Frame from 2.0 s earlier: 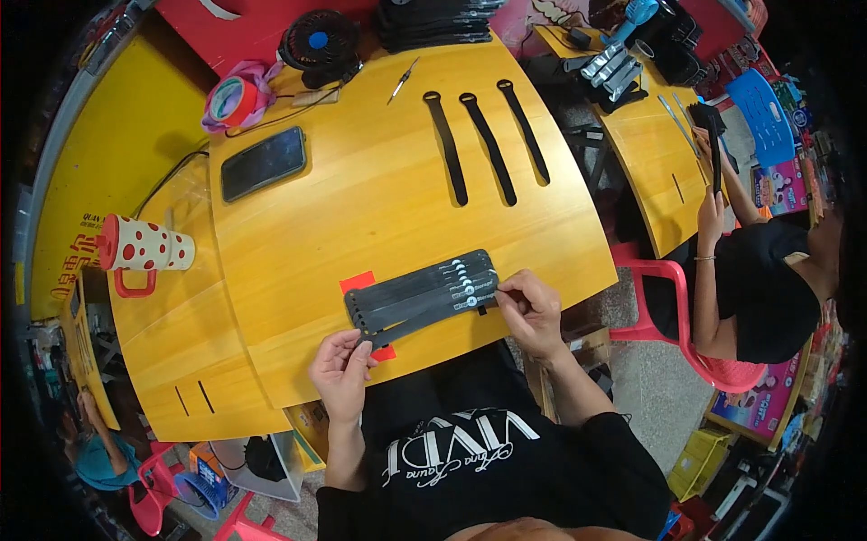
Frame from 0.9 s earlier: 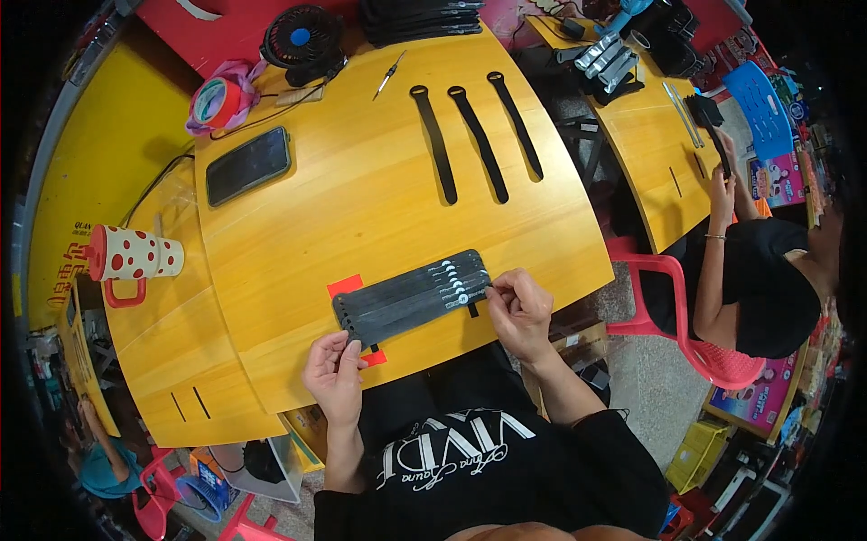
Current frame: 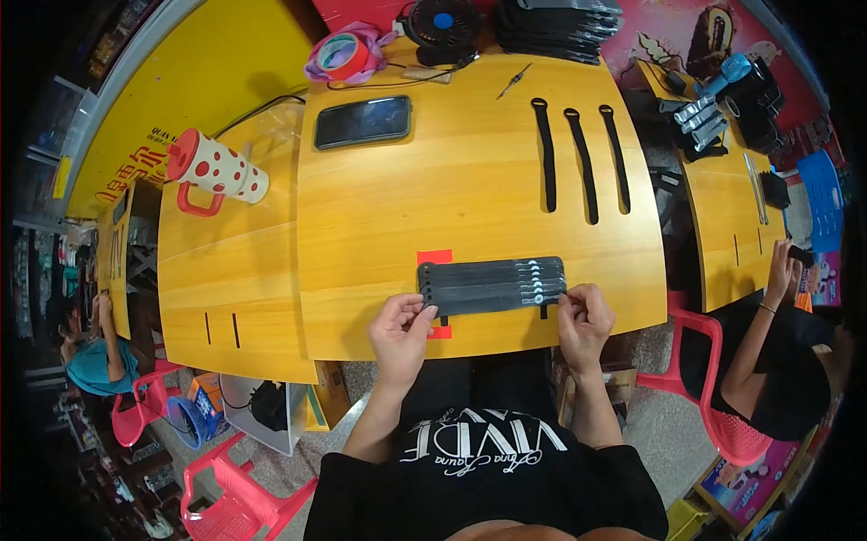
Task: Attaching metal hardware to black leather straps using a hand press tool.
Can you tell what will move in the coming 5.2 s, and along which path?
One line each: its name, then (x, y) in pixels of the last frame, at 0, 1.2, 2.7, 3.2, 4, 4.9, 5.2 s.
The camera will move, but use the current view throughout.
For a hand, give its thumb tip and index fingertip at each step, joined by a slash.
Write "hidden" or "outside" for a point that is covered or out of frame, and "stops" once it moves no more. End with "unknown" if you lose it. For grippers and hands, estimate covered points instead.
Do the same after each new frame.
black strap with white logo: (547, 153) (547, 153) (508, 375) (501, 356) (495, 316) (500, 307) (499, 307)
left hand: (432, 310)/(423, 297) (423, 299)/(419, 291) (447, 364)/(463, 355) (439, 353)/(441, 347) (419, 327)/(416, 311) (420, 326)/(418, 321) (421, 328)/(420, 321)
right hand: (568, 298)/(572, 298) (566, 289)/(567, 293) (546, 380)/(549, 378) (560, 350)/(560, 345) (566, 313)/(566, 309) stops

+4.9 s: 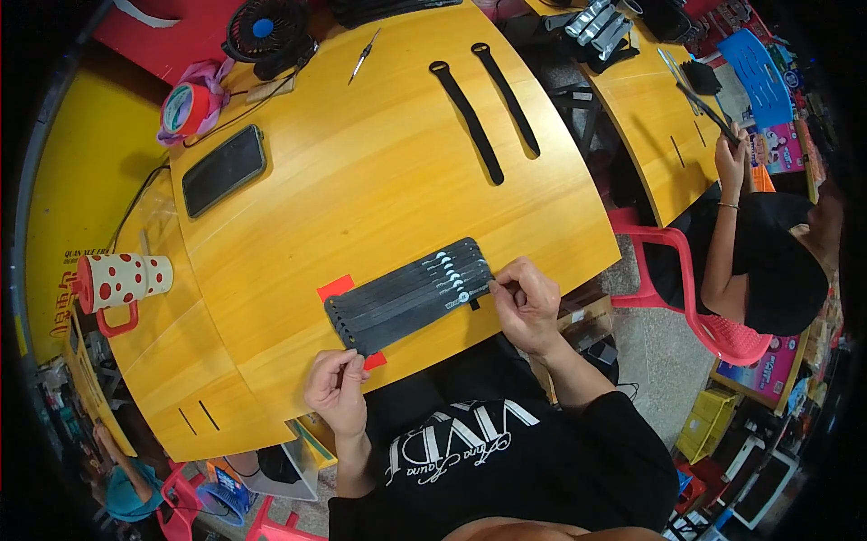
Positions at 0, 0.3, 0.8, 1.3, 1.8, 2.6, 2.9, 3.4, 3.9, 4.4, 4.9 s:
black strap with white logo: (420, 321) (419, 321) (419, 331) (520, 311) (528, 264) (514, 293) (517, 290) (529, 269) (550, 367) (482, 369) (466, 366)
left hand: (357, 357)/(352, 353) (359, 358)/(354, 353) (366, 370)/(359, 366) (566, 341)/(586, 333) (507, 329)/(508, 301) (474, 333)/(465, 304) (474, 331)/(464, 301) (483, 326)/(465, 293) (511, 394)/(498, 349) (485, 393)/(481, 360) (452, 395)/(445, 373)
right hand: (499, 283)/(503, 286) (501, 285)/(503, 286) (499, 281)/(502, 282) (512, 316)/(509, 285) (532, 260)/(529, 253) (504, 289)/(502, 290) (509, 285)/(506, 287) (551, 259)/(547, 261) (554, 360)/(560, 352) (490, 382)/(490, 376) (473, 378)/(473, 372)

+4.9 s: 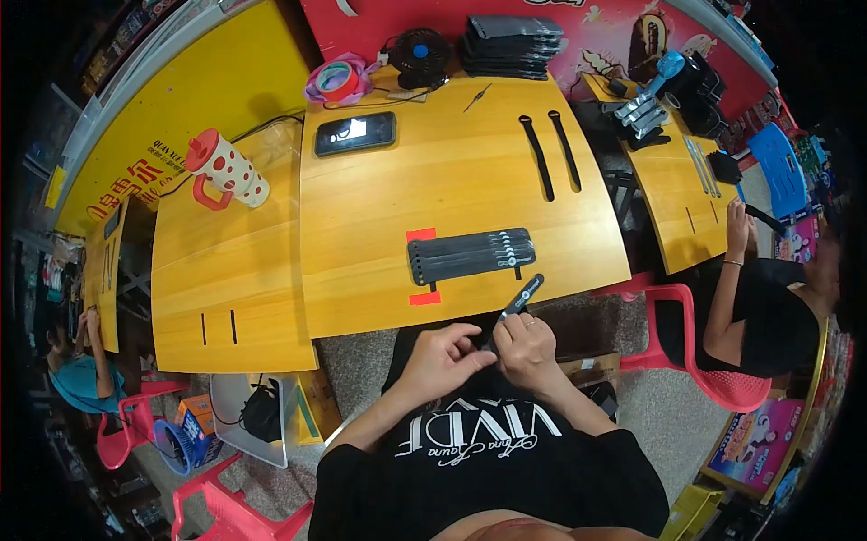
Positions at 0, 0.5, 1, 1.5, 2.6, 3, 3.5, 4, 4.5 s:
black strap with white logo: (501, 319) (486, 336) (486, 348) (476, 291) (477, 275) stops
left hand: (480, 353)/(478, 334) (454, 353)/(462, 345) (438, 348)/(445, 339) (416, 306)/(414, 288) (413, 295)/(408, 287) (414, 294)/(410, 287) (416, 291)/(412, 285) (424, 291)/(415, 286) (425, 292)/(413, 284)
right hand: (500, 344)/(502, 335) (508, 339)/(501, 316) (536, 342)/(532, 338) (538, 287)/(540, 288) (536, 274)/(540, 272) stops

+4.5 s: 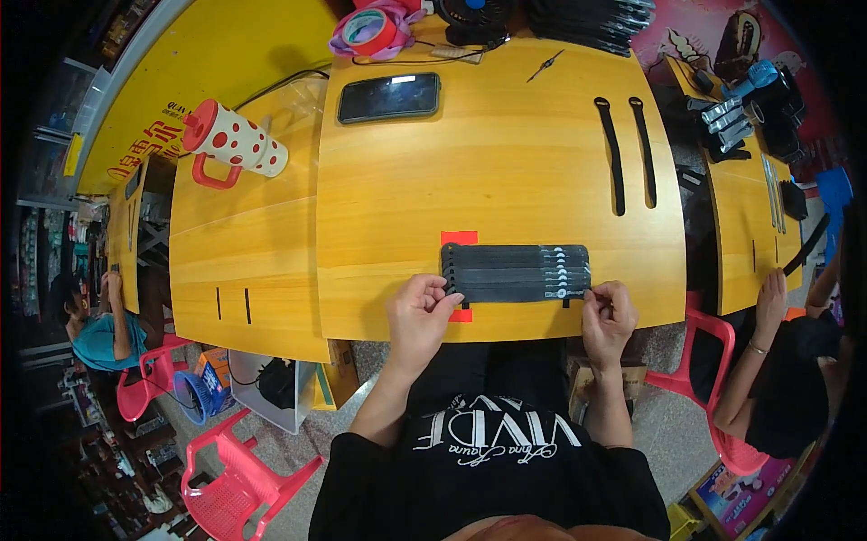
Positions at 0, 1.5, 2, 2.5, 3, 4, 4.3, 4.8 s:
black strap with white logo: (614, 154) (614, 154) (614, 154) (612, 144) (524, 388) (518, 323) (521, 305) (526, 300)
left hand: (458, 296)/(445, 286) (445, 297)/(443, 286) (447, 299)/(445, 281) (451, 294)/(441, 275) (465, 356)/(468, 341) (450, 316)/(450, 299) (445, 304)/(442, 285) (445, 303)/(442, 288)
right hand: (592, 293)/(597, 296) (487, 330)/(499, 300) (571, 310)/(589, 287) (613, 197)/(618, 190) (559, 385)/(562, 379) (588, 313)/(590, 308) (589, 304)/(590, 303) (590, 302)/(592, 303)

